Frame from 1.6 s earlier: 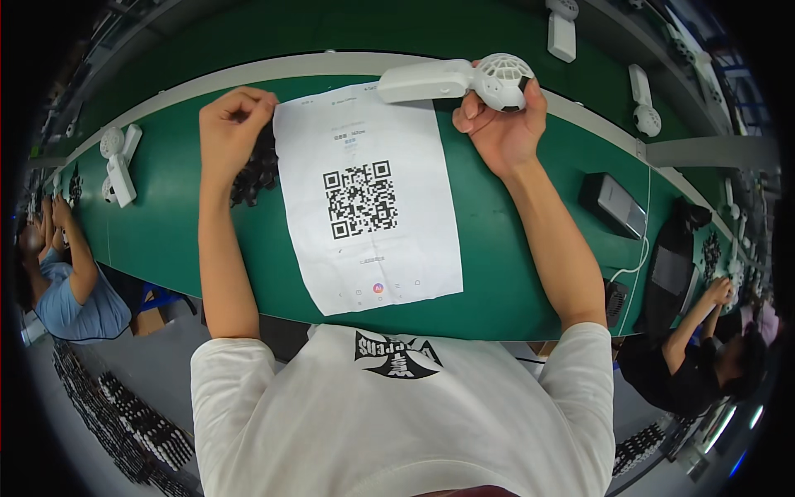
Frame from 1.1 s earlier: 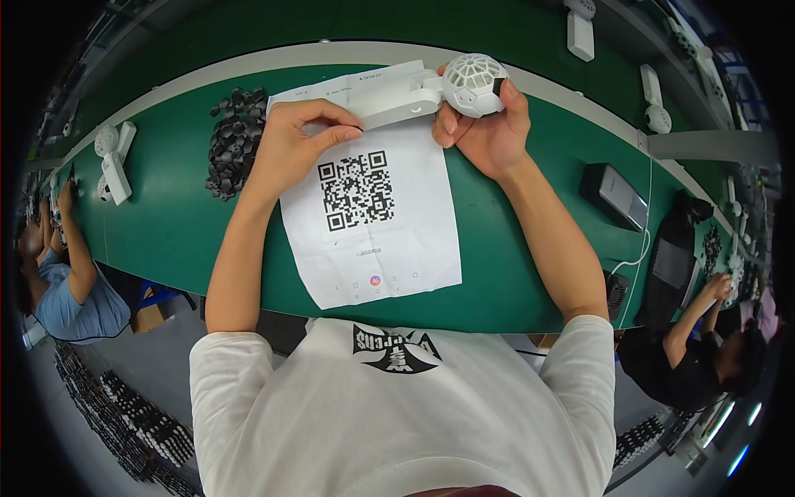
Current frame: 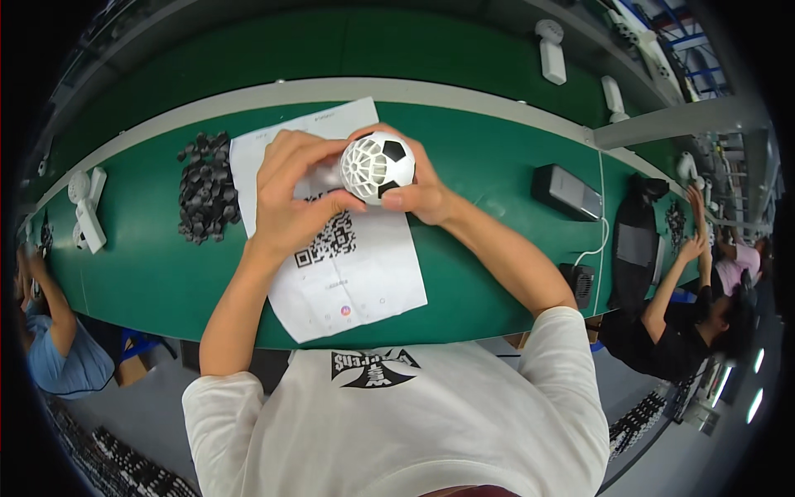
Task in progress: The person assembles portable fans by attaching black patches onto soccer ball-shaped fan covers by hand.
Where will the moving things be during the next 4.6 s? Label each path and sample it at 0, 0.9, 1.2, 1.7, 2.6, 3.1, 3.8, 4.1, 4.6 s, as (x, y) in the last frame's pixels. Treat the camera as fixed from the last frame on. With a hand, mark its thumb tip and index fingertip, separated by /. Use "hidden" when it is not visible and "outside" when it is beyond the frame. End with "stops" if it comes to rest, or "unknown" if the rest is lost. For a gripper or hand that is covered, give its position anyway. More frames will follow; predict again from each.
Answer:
white soccer ball fan: (373, 168) (554, 46) stops
white soccer ball fan: (550, 50) (550, 50) (576, 39) (388, 102) (376, 90) (370, 111) (328, 145) (323, 151) (333, 139)
black pentagon patch: hidden hidden hidden (229, 136) (292, 153) (316, 169) (333, 183) (337, 190) (334, 184)
left hand: (359, 200)/(340, 147) (197, 151)/(199, 141) (209, 139)/(205, 136) (225, 134)/(223, 138) (287, 157)/(288, 146) (307, 174)/(301, 169) (313, 190)/(318, 182) (317, 192)/(321, 184) (331, 187)/(328, 189)
right hand: (376, 205)/(343, 145) (571, 72)/(585, 63) (589, 58)/(587, 56) (401, 81)/(416, 59) (402, 119)/(418, 79) (360, 166)/(365, 101) (346, 197)/(346, 137) (340, 206)/(339, 145) (337, 207)/(356, 136)

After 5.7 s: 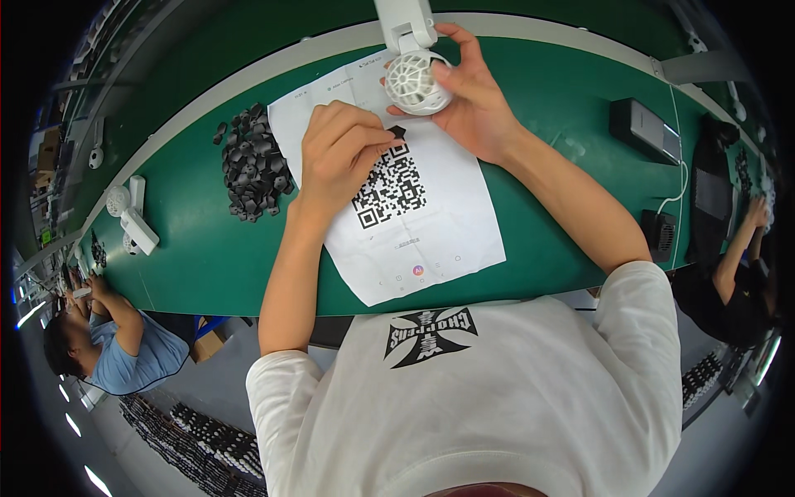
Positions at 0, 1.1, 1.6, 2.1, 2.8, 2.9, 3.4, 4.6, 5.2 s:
white soccer ball fan: (412, 56) (402, 65) (397, 58) (404, 65) (389, 83) (388, 82) (383, 90) (402, 69) (413, 77)
black pentagon patch: hidden hidden hidden (249, 112) (339, 138) (341, 142) (387, 151) hidden hidden
left hand: (394, 143)/(386, 134) (390, 120)/(374, 113) (246, 114)/(240, 112) (253, 111)/(243, 117) (354, 145)/(337, 122) (355, 146)/(341, 129) (385, 157)/(372, 145) (312, 108)/(298, 98) (238, 115)/(227, 122)
right hand: (440, 58)/(430, 31) (395, 125)/(379, 64) (396, 107)/(383, 57) (397, 124)/(389, 68) (431, 99)/(388, 75) (428, 97)/(387, 75) (407, 124)/(377, 92) (420, 105)/(402, 64) (496, 26)/(401, 53)

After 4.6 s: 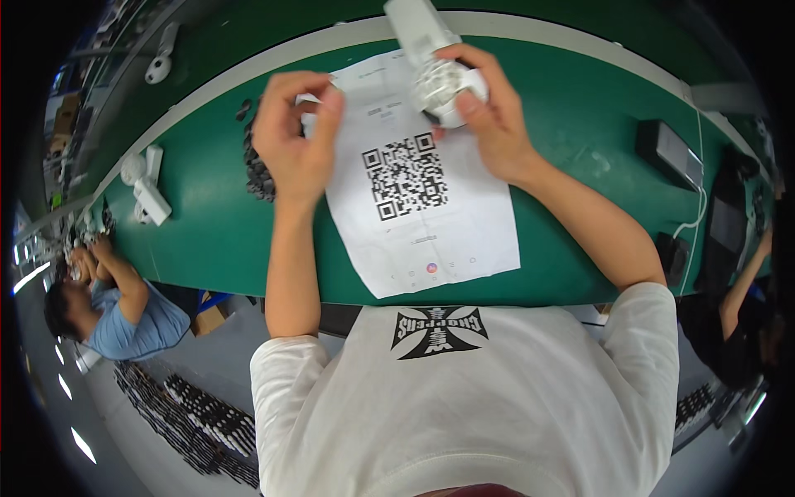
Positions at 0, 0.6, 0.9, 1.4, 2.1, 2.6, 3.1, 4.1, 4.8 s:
white soccer ball fan: (435, 65) (442, 74) (433, 70) (426, 76) (426, 84) (428, 88) (444, 91) (713, 56) (713, 56)
white soccer ball fan: (161, 58) (161, 58) (161, 58) (161, 58) (161, 58) (161, 58) (161, 58) (161, 58) (230, 2)
black pentagon patch: hidden hidden hidden (385, 129) (403, 117) (428, 125) (429, 122) hidden hidden
left hand: (339, 95)/(327, 84) (262, 96)/(250, 102) (308, 98)/(294, 109) (387, 130)/(376, 121) (401, 128)/(411, 117) (424, 130)/(417, 119) (432, 124)/(401, 89) (285, 104)/(283, 102) (287, 95)/(286, 88)
right hand: (450, 103)/(435, 60) (532, 31)/(434, 48) (504, 29)/(426, 49) (499, 42)/(420, 58) (480, 61)/(426, 68) (473, 75)/(416, 61) (474, 88)/(416, 65) (341, 0)/outside outside

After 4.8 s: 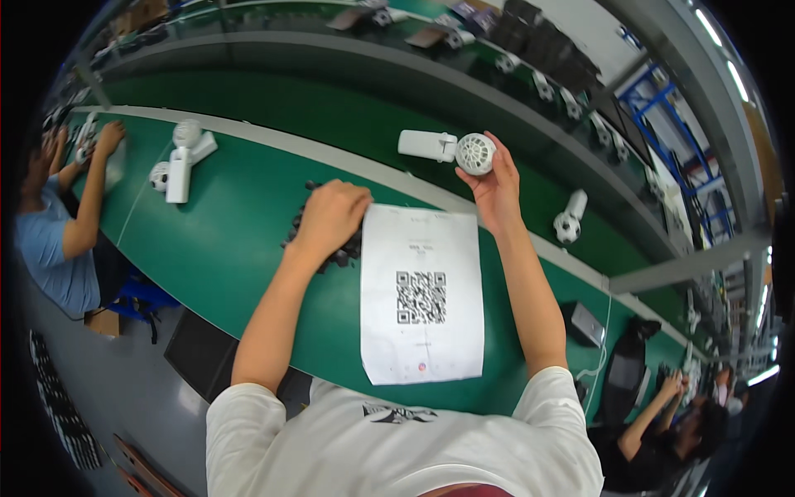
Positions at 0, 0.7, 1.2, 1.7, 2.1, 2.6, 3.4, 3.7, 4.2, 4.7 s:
white soccer ball fan: (453, 149) (443, 226) (438, 241) (464, 226) (478, 234) (473, 239) (474, 237) (478, 238) stops
black pentagon patch: hidden (420, 239) (422, 256) (435, 252) (444, 260) (440, 254) hidden hidden hidden hidden
left hand: (366, 199)/(366, 194) (407, 243)/(411, 239) (409, 258)/(419, 254) (432, 252)/(429, 251) (440, 262)/(435, 261) (439, 254)/(429, 239) (342, 189)/(331, 185) (387, 227)/(376, 222) (422, 259)/(428, 253) (420, 255)/(431, 252)
right hand: (497, 148)/(484, 133) (432, 265)/(448, 221) (444, 275)/(434, 238) (451, 270)/(448, 227) (429, 267)/(454, 231) (443, 262)/(457, 226) (456, 247)/(455, 230) (466, 238)/(469, 215) (442, 270)/(450, 233) (442, 272)/(452, 226)

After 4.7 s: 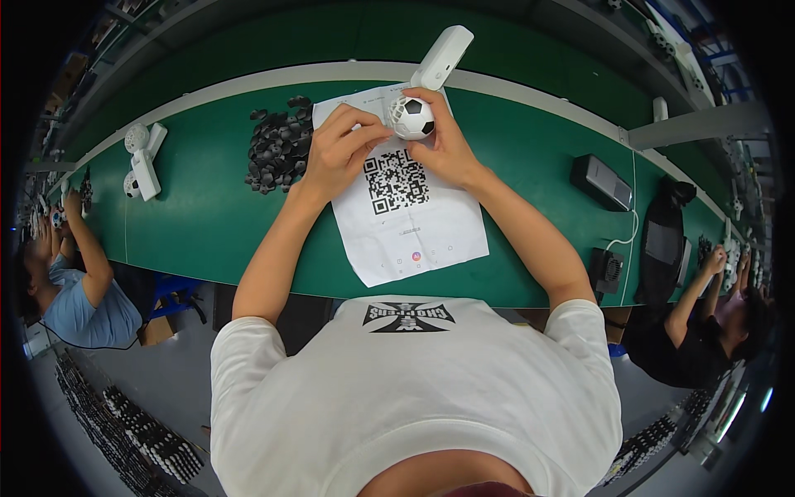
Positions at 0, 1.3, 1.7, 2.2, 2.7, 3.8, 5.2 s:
white soccer ball fan: (422, 92) (413, 102) (408, 100) (419, 92) (428, 90) (415, 101) (426, 87)
black pentagon patch: hidden hidden hidden hidden (365, 126) (407, 144) hidden
left hand: (378, 137)/(385, 129) (388, 148)/(375, 134) (302, 89)/(300, 87) (295, 100)/(284, 106) (365, 133)/(362, 122) (411, 152)/(397, 140) (303, 109)/(295, 103)
right hand: (412, 147)/(404, 95) (402, 155)/(390, 111) (394, 150)/(391, 114) (413, 126)/(408, 95) (425, 120)/(420, 86) (420, 136)/(409, 104) (471, 82)/(424, 88)

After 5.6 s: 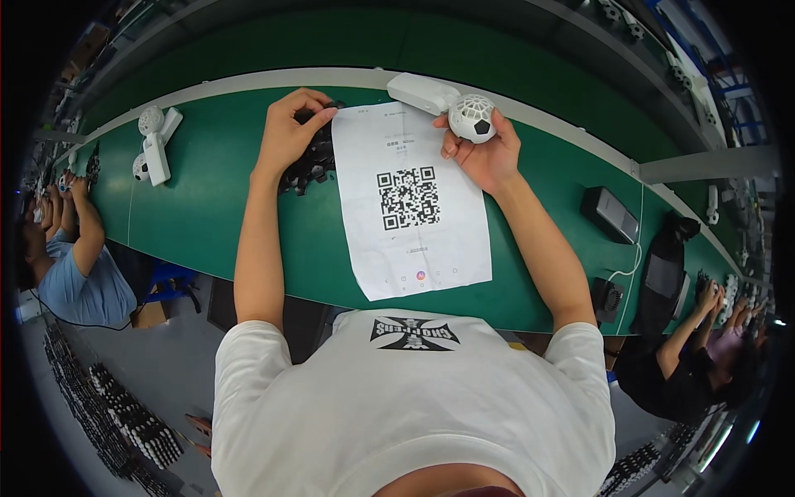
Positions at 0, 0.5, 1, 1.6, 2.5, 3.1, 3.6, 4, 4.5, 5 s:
white soccer ball fan: (450, 106) (435, 134) (444, 131) (441, 137) (412, 119) (415, 112) (430, 109) (428, 116) (448, 116) (452, 116)
black pentagon patch: (333, 106) (355, 120) (433, 154) (438, 154) hidden hidden hidden hidden (434, 135) (440, 134)
left hand: (331, 112)/(323, 113) (360, 126)/(353, 119) (419, 154)/(421, 144) (434, 160)/(432, 146) (406, 132)/(395, 117) (395, 107)/(394, 95) (403, 124)/(418, 125) (411, 133)/(411, 129) (419, 137)/(425, 130) (424, 133)/(436, 125)
right hand: (498, 105)/(450, 107) (495, 106)/(440, 127) (485, 111)/(430, 129) (468, 117)/(418, 127) (431, 91)/(402, 115) (436, 82)/(398, 107) (451, 84)/(416, 107) (455, 97)/(417, 111) (483, 99)/(434, 116) (480, 102)/(442, 121)

